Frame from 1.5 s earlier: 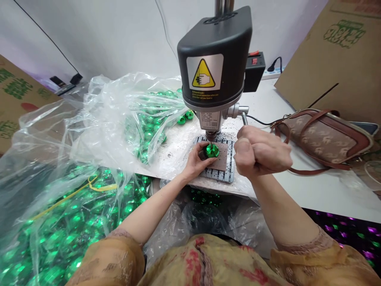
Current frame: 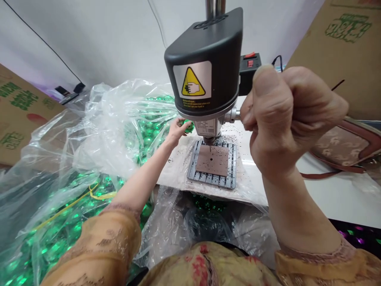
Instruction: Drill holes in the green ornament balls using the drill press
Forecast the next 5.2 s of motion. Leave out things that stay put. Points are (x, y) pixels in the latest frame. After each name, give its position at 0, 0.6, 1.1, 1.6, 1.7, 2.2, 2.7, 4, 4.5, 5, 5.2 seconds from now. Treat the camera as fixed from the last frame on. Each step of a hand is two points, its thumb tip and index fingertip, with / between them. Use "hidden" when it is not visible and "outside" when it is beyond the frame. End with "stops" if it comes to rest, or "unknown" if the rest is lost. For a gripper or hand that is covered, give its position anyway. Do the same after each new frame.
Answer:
drill press feed lever: (244, 115) (246, 117) (244, 118) (244, 123) (244, 125) (244, 127) (245, 121) (240, 114) (241, 118) (244, 118) (245, 118)
green faceted ornament ball: (188, 126) (208, 151) (212, 155) (212, 156) (212, 155) (212, 156) (207, 172) hidden hidden hidden hidden
green faceted ornament ball: hidden hidden hidden hidden hidden hidden hidden (185, 122) (195, 148) (208, 152) (209, 154)
left hand: (193, 121)/(188, 121) (209, 154)/(205, 144) (216, 163)/(210, 148) (217, 162)/(210, 149) (216, 163)/(210, 148) (216, 163)/(210, 149) (214, 179)/(208, 168) (190, 122)/(188, 119) (192, 145)/(195, 137) (211, 161)/(207, 145) (214, 162)/(209, 147)
right hand: (258, 73)/(270, 129) (262, 77)/(273, 131) (255, 93)/(261, 140) (245, 130)/(258, 162) (242, 135)/(261, 164) (235, 147)/(259, 171) (257, 62)/(257, 121) (256, 73)/(264, 124) (259, 72)/(262, 127) (258, 79)/(265, 133) (261, 78)/(270, 133)

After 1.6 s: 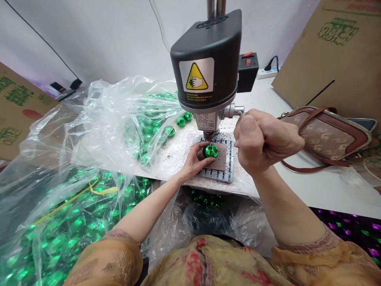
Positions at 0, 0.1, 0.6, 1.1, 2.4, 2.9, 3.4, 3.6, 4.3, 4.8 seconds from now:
drill press feed lever: (242, 115) (241, 117) (241, 119) (242, 112) (238, 106) (238, 110) (242, 110) (242, 109) (241, 112) (241, 118)
green faceted ornament ball: (211, 152) (211, 151) (210, 151) (206, 166) hidden hidden hidden hidden hidden hidden
green faceted ornament ball: hidden hidden hidden hidden (185, 120) (194, 144) (207, 148) (207, 150) (211, 151) (210, 151)
left hand: (215, 158)/(209, 145) (215, 158)/(209, 145) (215, 158)/(209, 145) (212, 174)/(207, 163) (190, 120)/(188, 117) (192, 141)/(194, 134) (210, 157)/(206, 142) (213, 157)/(208, 143) (215, 158)/(209, 146) (215, 158)/(209, 146)
right hand: (242, 121)/(253, 150) (240, 126)/(256, 153) (233, 138)/(255, 160) (252, 60)/(252, 112) (251, 69)/(259, 115) (254, 68)/(257, 118) (253, 74)/(259, 123) (256, 73)/(263, 122) (246, 111)/(249, 145) (236, 130)/(258, 154)

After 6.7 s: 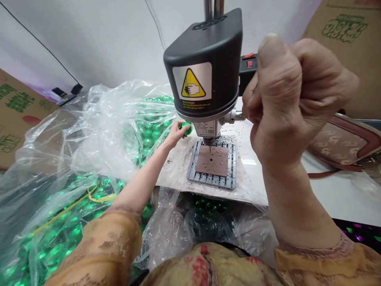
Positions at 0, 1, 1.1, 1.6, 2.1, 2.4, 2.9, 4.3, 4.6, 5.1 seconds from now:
drill press feed lever: (245, 114) (247, 116) (247, 117) (243, 123) (244, 125) (244, 126) (246, 119) stops
green faceted ornament ball: hidden (212, 158) (212, 157) (212, 158) (212, 158) (211, 159) (208, 166) hidden hidden hidden
green faceted ornament ball: hidden hidden hidden hidden hidden hidden hidden (199, 149) (206, 152) (212, 155)

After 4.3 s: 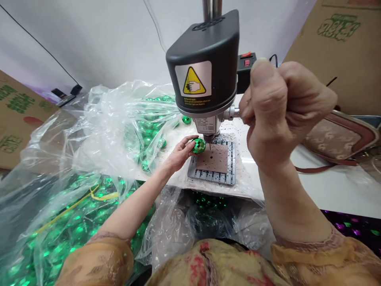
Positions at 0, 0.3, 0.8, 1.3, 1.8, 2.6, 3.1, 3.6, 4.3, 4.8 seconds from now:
green faceted ornament ball: (199, 146) (206, 150) (212, 153) (212, 153) (213, 153) (208, 210) hidden hidden hidden hidden
green faceted ornament ball: hidden hidden hidden hidden hidden hidden hidden (182, 124) (187, 134) (202, 148)
left hand: (197, 143)/(198, 138) (206, 149)/(204, 143) (216, 158)/(211, 146) (215, 157)/(210, 147) (215, 158)/(210, 147) (207, 213)/(211, 206) (183, 134)/(188, 130) (183, 131)/(183, 123) (188, 127)/(190, 126) (203, 148)/(199, 139)
right hand: (256, 66)/(263, 122) (257, 67)/(259, 121) (254, 74)/(257, 124) (244, 122)/(252, 153) (234, 136)/(256, 158) (256, 56)/(262, 110) (255, 58)/(262, 112) (253, 61)/(262, 117) (255, 69)/(259, 123) (259, 70)/(257, 119)

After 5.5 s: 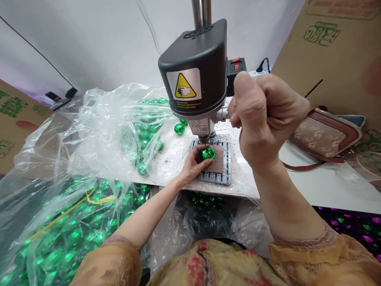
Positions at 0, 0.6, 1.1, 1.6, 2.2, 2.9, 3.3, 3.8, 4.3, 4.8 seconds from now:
drill press feed lever: (231, 114) (229, 118) (231, 121) (230, 119) (235, 101) (233, 105) (235, 106) (234, 105) (233, 101) (236, 102)
green faceted ornament ball: (208, 154) (208, 154) (208, 155) (209, 152) (206, 155) (193, 170) (202, 203) hidden hidden hidden
green faceted ornament ball: (179, 129) (179, 129) (179, 129) (179, 129) (179, 129) (179, 129) (179, 129) (179, 129) (179, 127) (196, 151)
left hand: (214, 159)/(208, 147) (214, 159)/(207, 148) (214, 160)/(207, 148) (214, 159)/(206, 148) (210, 158)/(202, 148) (184, 164)/(192, 162) (199, 202)/(197, 193) (191, 174)/(194, 174) (185, 127)/(182, 124) (197, 150)/(195, 144)
right hand: (234, 78)/(248, 125) (232, 124)/(242, 151) (226, 138)/(245, 157) (228, 130)/(242, 157) (236, 22)/(240, 66) (242, 13)/(241, 67) (251, 11)/(249, 61) (247, 7)/(242, 64) (245, 1)/(239, 66) (251, 2)/(241, 65)

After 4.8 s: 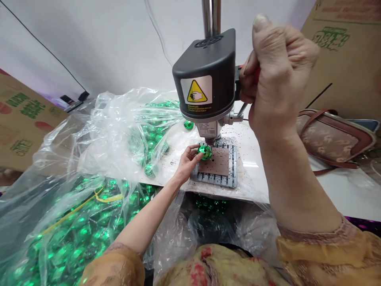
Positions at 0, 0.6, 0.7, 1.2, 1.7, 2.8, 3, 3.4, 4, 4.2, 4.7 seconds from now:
drill press feed lever: (245, 106) (245, 106) (245, 106) (244, 107) (234, 120) (235, 124) (237, 125) (233, 120) (234, 116) (234, 116) (233, 113)
green faceted ornament ball: (205, 152) (213, 155) (214, 157) (212, 155) (212, 157) (210, 156) (210, 157) (211, 156) (210, 204) (204, 204) hidden
left hand: (203, 152)/(200, 146) (215, 161)/(210, 148) (216, 161)/(210, 149) (215, 160)/(209, 149) (217, 163)/(211, 150) (217, 163)/(211, 150) (218, 163)/(211, 150) (217, 162)/(211, 150) (210, 213)/(223, 213) (210, 212)/(222, 209) (193, 125)/(191, 122)
right hand: (261, 15)/(250, 72) (259, 14)/(251, 72) (260, 11)/(252, 72) (261, 14)/(254, 70) (249, 80)/(245, 129) (241, 135)/(257, 160) (234, 145)/(252, 164) (244, 101)/(252, 138) (254, 57)/(251, 106) (253, 58)/(254, 108) (248, 63)/(254, 111)

